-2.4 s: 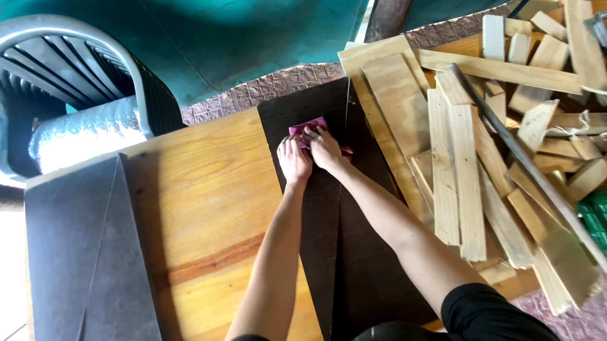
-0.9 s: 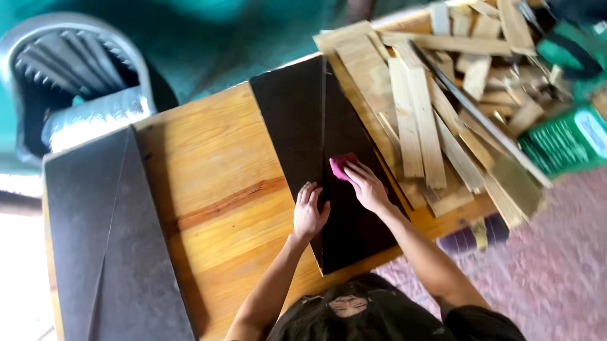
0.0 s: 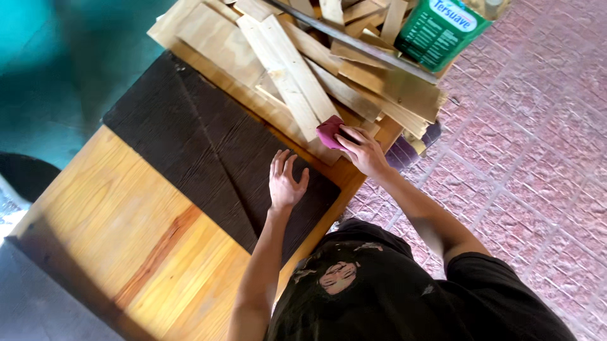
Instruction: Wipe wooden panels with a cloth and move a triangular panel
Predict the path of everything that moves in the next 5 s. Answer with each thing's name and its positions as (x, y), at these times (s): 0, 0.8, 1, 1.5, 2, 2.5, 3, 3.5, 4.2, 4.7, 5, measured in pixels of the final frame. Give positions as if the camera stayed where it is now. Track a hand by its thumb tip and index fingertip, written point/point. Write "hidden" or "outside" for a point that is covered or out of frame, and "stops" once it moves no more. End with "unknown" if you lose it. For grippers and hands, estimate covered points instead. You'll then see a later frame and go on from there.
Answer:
magenta cloth: (331, 133) (342, 112) (343, 111) (347, 106) stops
left hand: (306, 168)/(296, 155) (335, 136)/(321, 121) (336, 139)/(323, 124) (332, 155)/(322, 146) (301, 184)/(291, 177) (264, 241)/(252, 237) (226, 293)/(214, 290) (221, 298)/(205, 298) (172, 335)/outside outside outside
right hand: (339, 146)/(335, 136) (345, 128)/(335, 115) (343, 132)/(338, 114) (339, 151)/(335, 138) (315, 174)/(310, 162) (276, 222)/(268, 216) (238, 273)/(230, 263) (233, 282)/(217, 272) (204, 306)/(187, 295) outside outside

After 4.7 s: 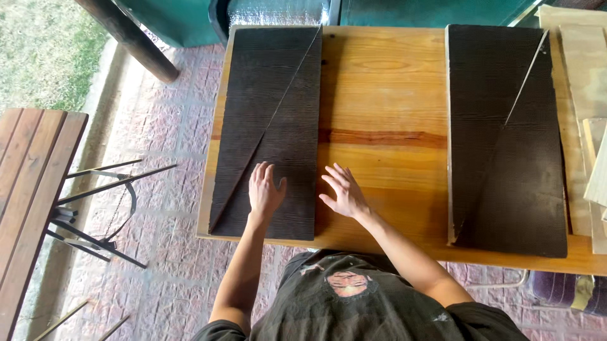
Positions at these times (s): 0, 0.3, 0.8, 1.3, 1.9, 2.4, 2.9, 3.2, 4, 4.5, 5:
dark triangular wooden panel: (283, 167) (283, 167) (283, 165) (284, 169) (290, 174) (289, 177) (289, 178) (291, 180) (306, 180) (349, 168) (391, 175)
left hand: (286, 178)/(273, 164) (277, 178)/(263, 164) (277, 177)/(264, 163) (281, 180)/(267, 166) (270, 173)/(253, 173) (269, 167)/(251, 178) (267, 163)/(255, 171) (272, 165)/(262, 173) (287, 164)/(277, 177) (331, 149)/(323, 165) (380, 147)/(366, 162)
right hand: (319, 196)/(322, 176) (296, 199)/(298, 176) (285, 195)/(287, 170) (292, 202)/(292, 177) (292, 210)/(298, 183) (288, 207)/(298, 181) (290, 205)/(299, 180) (291, 201)/(299, 179) (296, 178)/(308, 160) (345, 166)/(353, 148) (399, 164)/(404, 149)

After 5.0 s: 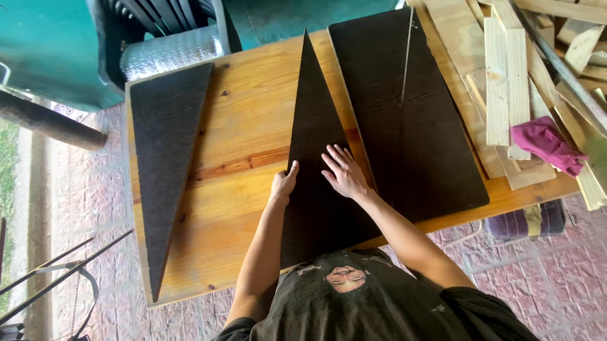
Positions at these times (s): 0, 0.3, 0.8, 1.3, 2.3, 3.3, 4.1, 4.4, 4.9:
dark triangular wooden panel: (321, 182) (330, 170) (333, 166) (333, 165) (334, 164) stops
left hand: (299, 161)/(295, 177) (309, 150)/(303, 168) (312, 146)/(305, 164) (314, 145)/(306, 163) (328, 155)/(303, 150) (330, 152)/(303, 156) (326, 156)/(305, 157) (329, 167)/(307, 150) (338, 185)/(323, 167)
right hand: (320, 171)/(320, 155) (330, 162)/(330, 146) (333, 158)/(334, 143) (334, 157)/(335, 141) (334, 158)/(335, 143) (336, 160)/(336, 145) (337, 161)/(337, 146) (338, 161)/(338, 148) (360, 172)/(362, 159)

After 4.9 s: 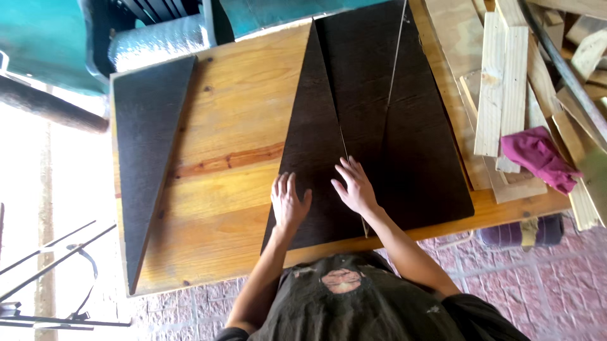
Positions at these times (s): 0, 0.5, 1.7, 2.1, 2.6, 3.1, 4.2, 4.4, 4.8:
magenta cloth: (539, 157) (539, 157) (539, 157) (539, 157) (539, 157) (537, 148) (379, 190) (352, 207) (348, 215)
left hand: (309, 192)/(293, 173) (304, 203)/(291, 186) (327, 221)/(322, 203) (384, 211)/(378, 193) (445, 203)/(441, 184) (443, 194)/(437, 176) (351, 224)/(340, 211) (335, 241)/(325, 229) (328, 257)/(319, 243)
right hand: (331, 180)/(335, 166) (329, 190)/(335, 176) (349, 217)/(357, 203) (404, 219)/(410, 203) (482, 213)/(492, 203) (520, 170)/(559, 147) (390, 205)/(396, 197) (355, 226)/(358, 218) (345, 235)/(336, 223)

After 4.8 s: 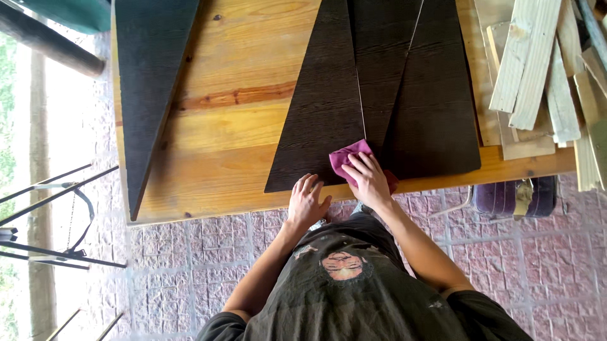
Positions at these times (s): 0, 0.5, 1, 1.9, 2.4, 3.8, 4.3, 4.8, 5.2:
magenta cloth: (353, 161) (350, 160) (332, 168) (307, 172) (284, 162) (293, 169) (289, 148) (313, 152) (307, 143)
left hand: (330, 198)/(322, 183) (334, 198)/(326, 181) (312, 191)/(297, 180) (288, 195)/(273, 184) (278, 197)/(257, 185) (286, 194)/(271, 185) (298, 189)/(278, 174) (306, 188)/(291, 170) (305, 189)/(292, 170)
right hand: (349, 179)/(341, 165) (346, 176)/(341, 164) (334, 190)/(326, 175) (308, 194)/(300, 180) (283, 181)/(273, 167) (294, 189)/(284, 175) (283, 171)/(278, 151) (306, 175)/(303, 154) (298, 165)/(295, 146)

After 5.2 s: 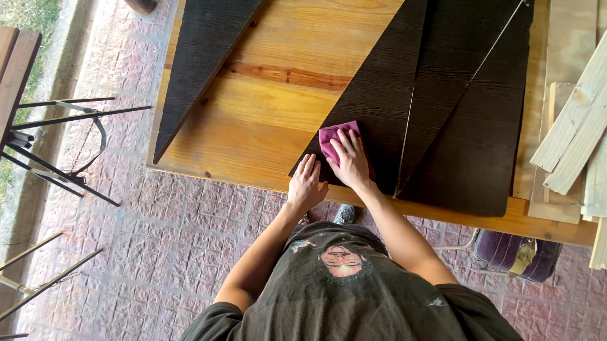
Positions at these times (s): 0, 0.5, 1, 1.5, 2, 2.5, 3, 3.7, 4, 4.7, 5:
magenta cloth: (340, 140) (360, 150) (353, 145) (369, 149) (362, 151) (380, 138) (379, 143) (374, 138) (379, 135) (370, 143) (355, 128)
left hand: (326, 183)/(320, 162) (326, 183)/(319, 162) (325, 183)/(320, 162) (325, 184)/(319, 162) (325, 184)/(319, 162) (325, 183)/(319, 162) (336, 179)/(330, 158) (347, 183)/(336, 158) stops
right hand: (327, 158)/(330, 139) (345, 165)/(351, 147) (338, 162)/(344, 143) (351, 160)/(361, 143) (347, 165)/(354, 147) (360, 148)/(373, 132) (360, 154)/(373, 137) (356, 151)/(365, 132) (359, 145)/(370, 128) (353, 155)/(361, 137) (339, 141)/(347, 124)

